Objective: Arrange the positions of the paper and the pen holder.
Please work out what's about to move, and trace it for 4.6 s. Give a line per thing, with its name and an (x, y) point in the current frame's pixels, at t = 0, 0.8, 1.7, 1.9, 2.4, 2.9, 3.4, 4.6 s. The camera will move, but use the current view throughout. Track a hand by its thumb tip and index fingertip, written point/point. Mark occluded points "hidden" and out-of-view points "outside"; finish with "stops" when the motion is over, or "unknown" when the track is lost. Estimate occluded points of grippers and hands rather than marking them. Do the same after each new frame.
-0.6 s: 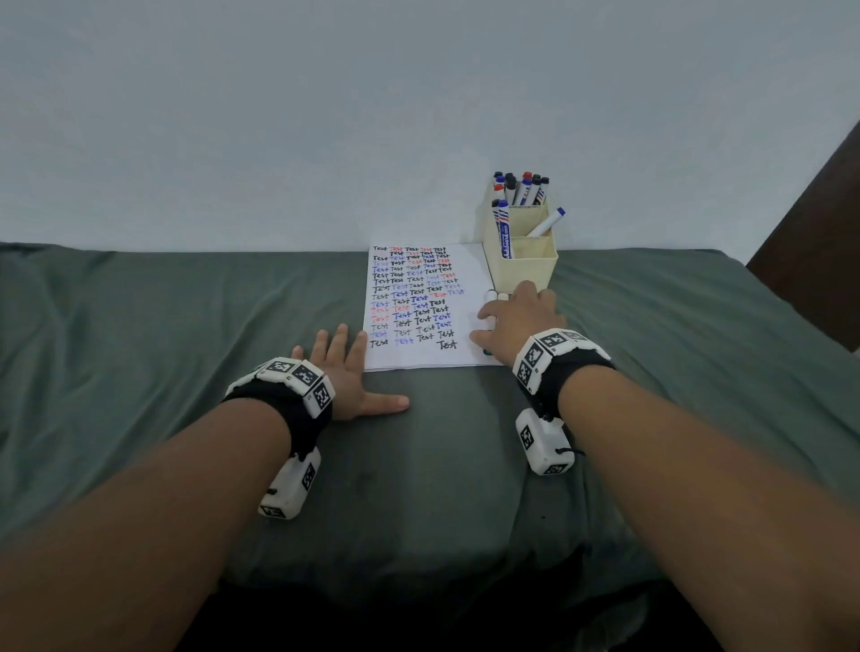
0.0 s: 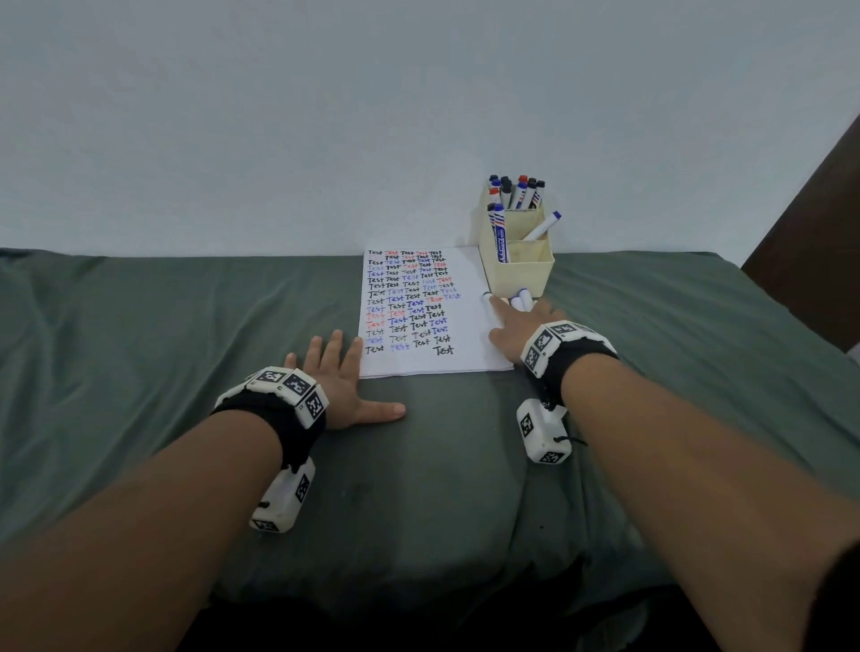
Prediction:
right hand: (500, 332)/(497, 301) (503, 328)/(505, 303) (503, 329)/(515, 309) (504, 329)/(520, 309) (500, 320)/(523, 309) (496, 334)/(520, 300) (512, 335)/(499, 315) (509, 337)/(515, 308)

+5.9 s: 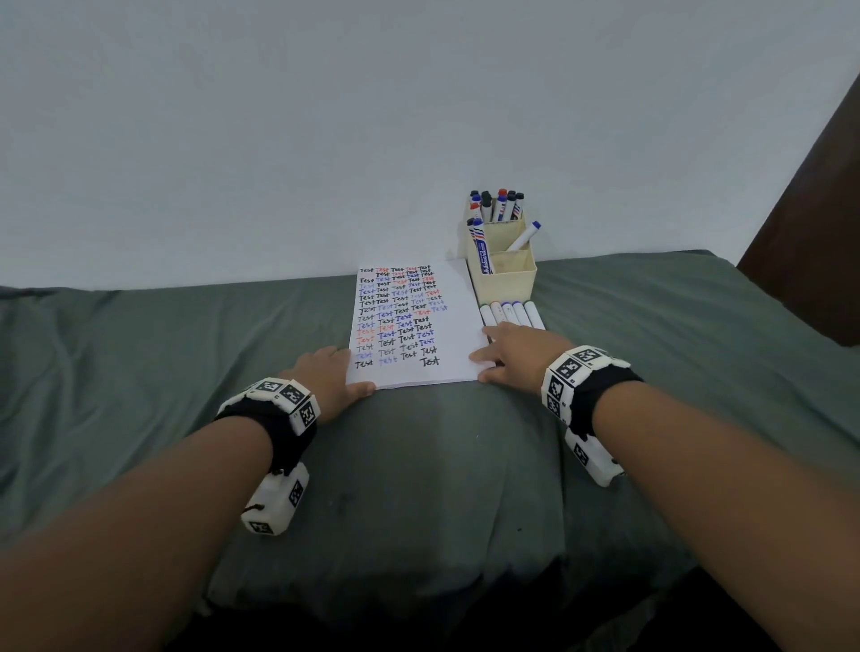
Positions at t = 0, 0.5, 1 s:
left hand: (375, 385)/(348, 365) (354, 445)/(325, 362) (360, 444)/(331, 368)
right hand: (475, 370)/(469, 347) (499, 304)/(516, 282) (462, 251)/(492, 204)

